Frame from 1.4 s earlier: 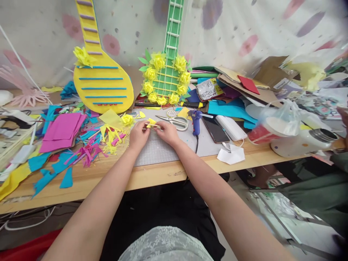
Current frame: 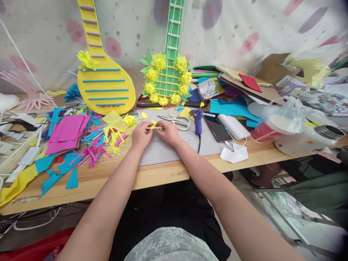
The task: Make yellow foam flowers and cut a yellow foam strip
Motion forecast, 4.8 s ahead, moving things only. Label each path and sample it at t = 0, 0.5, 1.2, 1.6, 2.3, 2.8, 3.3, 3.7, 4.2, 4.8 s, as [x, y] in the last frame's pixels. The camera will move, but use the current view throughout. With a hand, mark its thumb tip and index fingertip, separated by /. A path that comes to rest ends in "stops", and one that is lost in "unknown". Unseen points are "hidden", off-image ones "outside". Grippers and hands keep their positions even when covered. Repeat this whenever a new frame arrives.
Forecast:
right hand: [157, 129]/[155, 126] [159, 129]/[157, 128] [159, 130]/[158, 129] [158, 133]/[156, 132] [162, 126]/[160, 130] [159, 128]/[161, 133] [159, 126]/[158, 129] [155, 129]/[160, 131] [157, 127]/[159, 130] [157, 130]/[156, 130]

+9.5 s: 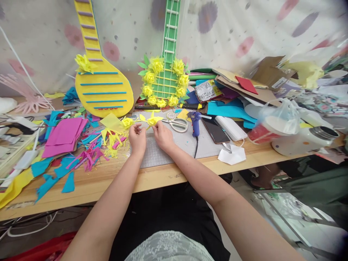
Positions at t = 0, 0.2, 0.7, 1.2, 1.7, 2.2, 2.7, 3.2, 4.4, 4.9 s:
yellow foam flower: [153, 120] [153, 120] [152, 121] [156, 122] [162, 119] [162, 120] [162, 118] [156, 117] [155, 119] [153, 119]
thin wooden stick: hidden hidden hidden hidden [163, 129] [162, 130] [156, 118] [159, 123] hidden hidden
left hand: [143, 127]/[141, 125] [149, 126]/[148, 127] [151, 125]/[148, 126] [155, 125]/[152, 126] [161, 122]/[157, 122] [160, 121]/[156, 122] [161, 119]/[157, 122] [155, 117]/[151, 121] [153, 121]/[153, 121] [154, 124]/[157, 121]
right hand: [153, 126]/[154, 128] [153, 127]/[155, 128] [150, 130]/[152, 131] [153, 126]/[162, 115] [160, 124]/[166, 116] [160, 126]/[165, 118] [160, 123]/[165, 117] [156, 124]/[163, 126] [155, 128]/[158, 120] [159, 124]/[160, 120]

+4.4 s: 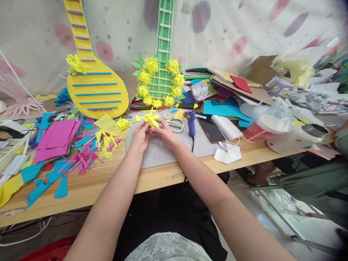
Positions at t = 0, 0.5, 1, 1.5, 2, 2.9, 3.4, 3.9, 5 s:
left hand: [148, 122]/[148, 122] [149, 125]/[152, 122] [149, 125]/[152, 122] [150, 123]/[150, 123] [145, 120]/[143, 122] [140, 122]/[140, 124] [147, 124]/[145, 123] [144, 124]/[143, 122] [140, 123]/[142, 123]
right hand: [151, 129]/[153, 121] [155, 125]/[155, 121] [156, 124]/[159, 120] [158, 127]/[158, 122] [151, 129]/[154, 131] [148, 130]/[152, 131] [152, 129]/[154, 132] stops

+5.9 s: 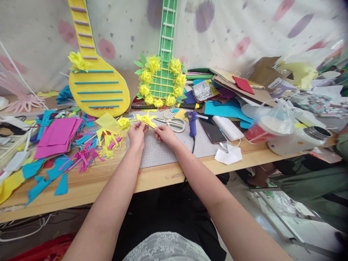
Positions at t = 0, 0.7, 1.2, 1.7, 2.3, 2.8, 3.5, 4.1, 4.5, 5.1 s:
yellow foam flower: [147, 120] [147, 119] [139, 117] [156, 124] [159, 117] [159, 118] [158, 118] [157, 116] stops
thin wooden stick: [153, 127] [153, 127] [150, 130] [161, 123] [165, 119] [164, 119] [163, 118] stops
left hand: [144, 122]/[143, 122] [146, 122]/[143, 122] [137, 121]/[134, 121] [153, 126]/[150, 124] [158, 126]/[154, 124] [151, 124]/[147, 121] [150, 122]/[146, 121] [151, 123]/[146, 121] [152, 123]/[147, 121] [148, 122]/[143, 121]
right hand: [154, 129]/[154, 133] [152, 129]/[153, 131] [152, 134]/[155, 136] [159, 122]/[161, 124] [165, 119]/[167, 119] [164, 120]/[165, 120] [163, 121]/[165, 121] [162, 120]/[164, 122] [164, 119]/[165, 121] [161, 120]/[162, 123]

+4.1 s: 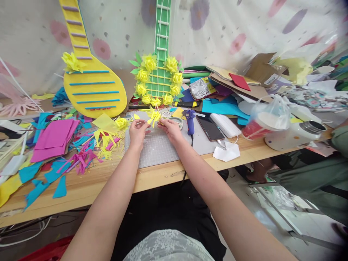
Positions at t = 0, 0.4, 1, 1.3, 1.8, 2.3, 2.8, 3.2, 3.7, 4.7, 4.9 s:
yellow foam flower: [154, 116] [154, 116] [152, 117] [152, 123] [148, 120] stops
thin wooden stick: [160, 116] [161, 116] [158, 116] [158, 116] [159, 117] [165, 127] [153, 126] [153, 126] hidden hidden hidden
left hand: [149, 122]/[143, 121] [150, 123]/[144, 121] [146, 122]/[141, 121] [143, 124]/[142, 122] [143, 124]/[141, 121] [138, 124]/[137, 122] [141, 125]/[141, 122] stops
right hand: [160, 119]/[161, 122] [161, 119]/[162, 121] [158, 120]/[159, 122] [160, 120]/[160, 122] [160, 120]/[157, 121] [164, 115]/[165, 122] [152, 119]/[153, 117] [151, 121]/[152, 120] [144, 122]/[144, 119] [147, 120]/[147, 121] [148, 120]/[148, 122]

